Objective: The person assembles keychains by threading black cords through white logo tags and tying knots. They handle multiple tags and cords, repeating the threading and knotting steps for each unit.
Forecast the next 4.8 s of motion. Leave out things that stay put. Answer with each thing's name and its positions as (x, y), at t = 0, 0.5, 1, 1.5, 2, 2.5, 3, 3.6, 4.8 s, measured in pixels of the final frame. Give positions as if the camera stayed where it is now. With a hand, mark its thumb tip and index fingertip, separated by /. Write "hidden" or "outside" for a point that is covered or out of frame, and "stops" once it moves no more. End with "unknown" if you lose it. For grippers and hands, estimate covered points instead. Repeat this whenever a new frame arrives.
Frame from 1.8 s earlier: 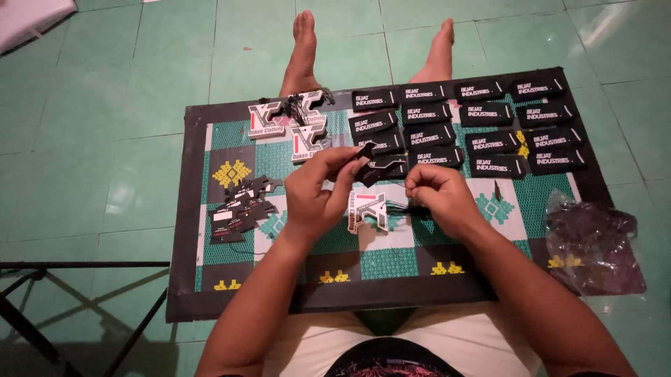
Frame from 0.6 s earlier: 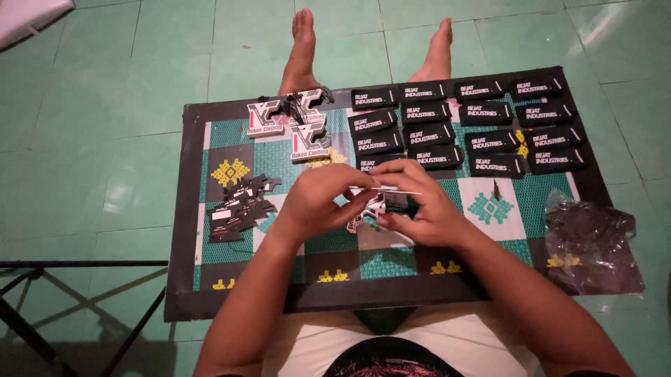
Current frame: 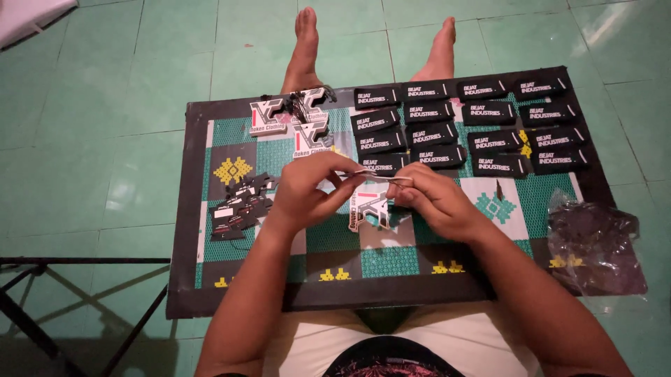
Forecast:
white logo tag with black back and cord: (373, 176) (361, 167) (360, 168) (368, 172) (384, 188) (383, 184) (371, 173) (364, 170) (371, 208)
left hand: (362, 177)/(361, 169) (346, 165)/(344, 161) (348, 172)/(346, 167) (349, 170)/(352, 170) (364, 177)/(368, 185) (365, 177)/(370, 184) (350, 163)/(357, 172) (340, 160)/(349, 167) (369, 246)/(371, 190)
right hand: (405, 189)/(398, 204) (423, 172)/(415, 194) (423, 169)/(411, 175) (403, 183)/(394, 179) (388, 202)/(376, 175) (389, 198)/(386, 205) (396, 197)/(391, 209) (407, 182)/(400, 192) (413, 199)/(424, 211)

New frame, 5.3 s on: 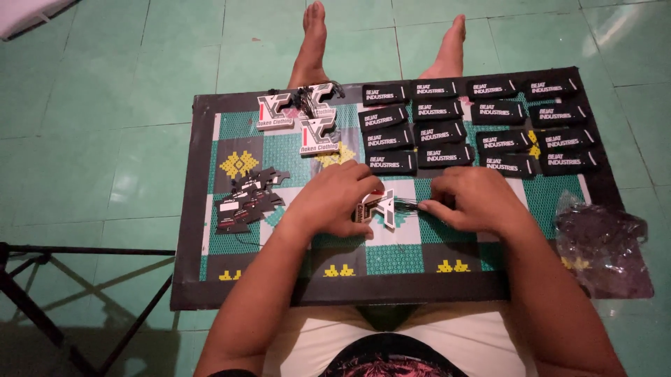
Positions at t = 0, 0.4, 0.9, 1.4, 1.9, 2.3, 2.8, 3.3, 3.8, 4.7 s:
white logo tag with black back and cord: hidden hidden hidden (246, 217) (244, 219) (288, 217) (390, 170) (385, 176) (384, 174) (394, 171)
left hand: (374, 239)/(377, 189) (374, 238)/(378, 188) (376, 233)/(371, 170) (243, 243)/(230, 201) (240, 244)/(228, 223) (308, 226)/(299, 212) (392, 172)/(400, 159) (385, 179)/(393, 167) (390, 176)/(396, 158) (395, 175)/(401, 156)
right hand: (423, 202)/(438, 203) (415, 216)/(418, 198) (419, 210)/(421, 199) (419, 212)/(421, 201) (421, 209)/(421, 201) (410, 223)/(399, 189) (409, 200)/(403, 194) (409, 194)/(420, 180) (409, 193)/(417, 168) (417, 176)/(429, 139)

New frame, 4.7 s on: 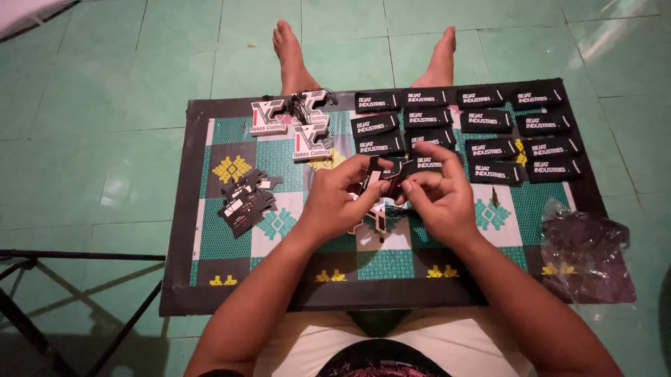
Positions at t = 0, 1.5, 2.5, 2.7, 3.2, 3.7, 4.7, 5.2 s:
white logo tag with black back and cord: (384, 178) (362, 203) (376, 213) (376, 214) (367, 213) (369, 212) hidden hidden
left hand: (384, 182)/(390, 164) (354, 212)/(356, 212) (367, 243)/(365, 193) (363, 239)/(368, 193) (356, 243)/(360, 193) (362, 235)/(361, 192) (266, 226)/(245, 177) (247, 236)/(219, 198)
right hand: (406, 183)/(418, 147) (422, 183)/(421, 173) (413, 197)/(410, 190) (413, 195)/(410, 189) (414, 208)/(412, 202) (396, 221)/(397, 196) (413, 212)/(408, 198) (410, 212)/(404, 201)

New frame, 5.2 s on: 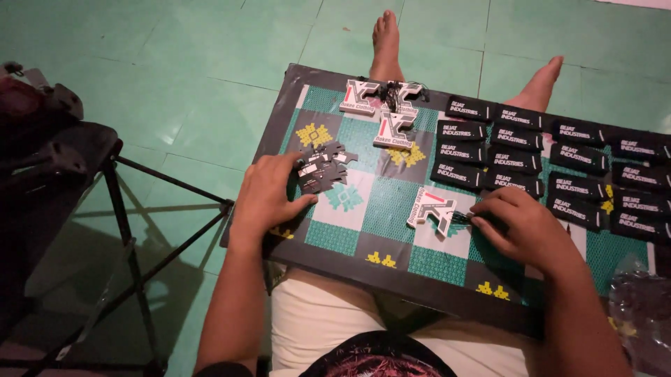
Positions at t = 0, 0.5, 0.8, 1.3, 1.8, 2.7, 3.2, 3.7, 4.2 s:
white logo tag with black back and cord: (313, 174) (358, 179) (451, 192) (477, 194) (459, 192) (437, 183) (439, 186) (437, 187) (438, 194)
left hand: (314, 199)/(301, 157) (366, 205)/(360, 157) (456, 200)/(459, 173) (478, 193)/(470, 187) (465, 184)/(474, 184) (446, 175)/(457, 174) (449, 176)/(464, 163) (446, 176)/(461, 161) (444, 187)/(456, 177)
right hand: (477, 223)/(474, 211) (474, 224)/(474, 197) (465, 217)/(483, 181) (482, 199)/(484, 191) (462, 215)/(467, 183) (490, 199)/(478, 203) (497, 201)/(492, 213) (491, 213)/(491, 219) (499, 208)/(498, 220)

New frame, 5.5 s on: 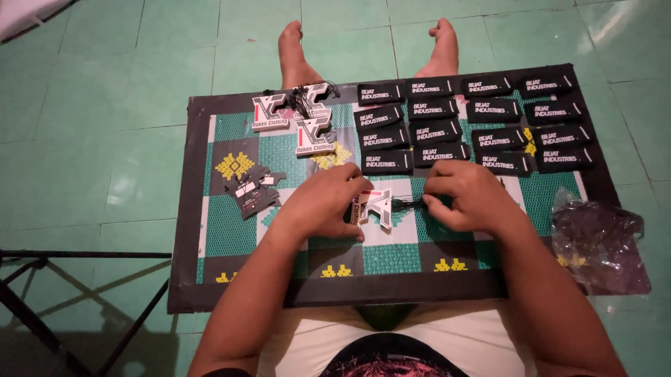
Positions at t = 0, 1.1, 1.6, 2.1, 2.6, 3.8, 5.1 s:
stack of white logo tags with black cords: (372, 208) (375, 209) (374, 209) (376, 210) (377, 210) (390, 193) (396, 196)
left hand: (360, 243)/(366, 191) (364, 237)/(368, 191) (366, 237)/(366, 189) (366, 239)/(365, 191) (366, 241)/(364, 191) (373, 186)/(382, 179) (384, 193)/(385, 184)
right hand: (425, 200)/(427, 198) (417, 207)/(419, 202) (422, 209)/(423, 202) (422, 209)/(422, 202) (422, 208)/(421, 201) (389, 208)/(394, 188) (391, 207)/(385, 182)

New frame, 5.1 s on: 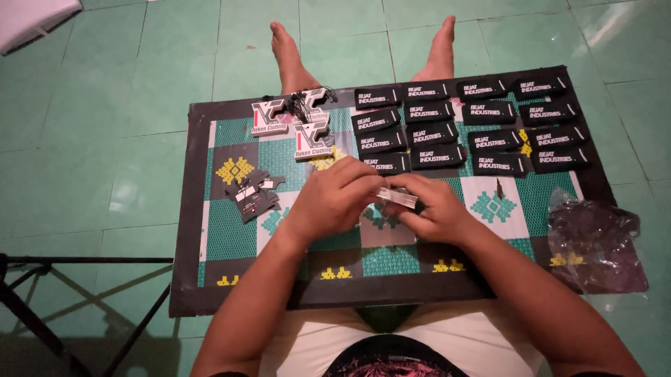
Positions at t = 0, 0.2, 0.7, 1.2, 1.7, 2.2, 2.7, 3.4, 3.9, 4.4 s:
stack of white logo tags with black cords: (394, 197) (393, 194) (389, 189) (383, 182) (375, 188) (379, 192) (382, 196) (375, 198) (356, 195) (357, 205)
left hand: (382, 194)/(383, 186) (381, 192)/(380, 183) (375, 187)/(377, 176) (370, 179)/(371, 173) (361, 192)/(371, 172) (368, 203)/(371, 179) (374, 205)/(381, 185) (370, 204)/(372, 189) (347, 198)/(349, 186) (344, 197)/(356, 198)
right hand: (389, 208)/(383, 184) (389, 205)/(384, 186) (390, 202)/(385, 186) (397, 199)/(396, 193) (393, 204)/(400, 211) (388, 212)/(403, 197) (379, 216)/(401, 202) (391, 211)/(399, 206) (393, 207)/(396, 205) (384, 213)/(377, 187)

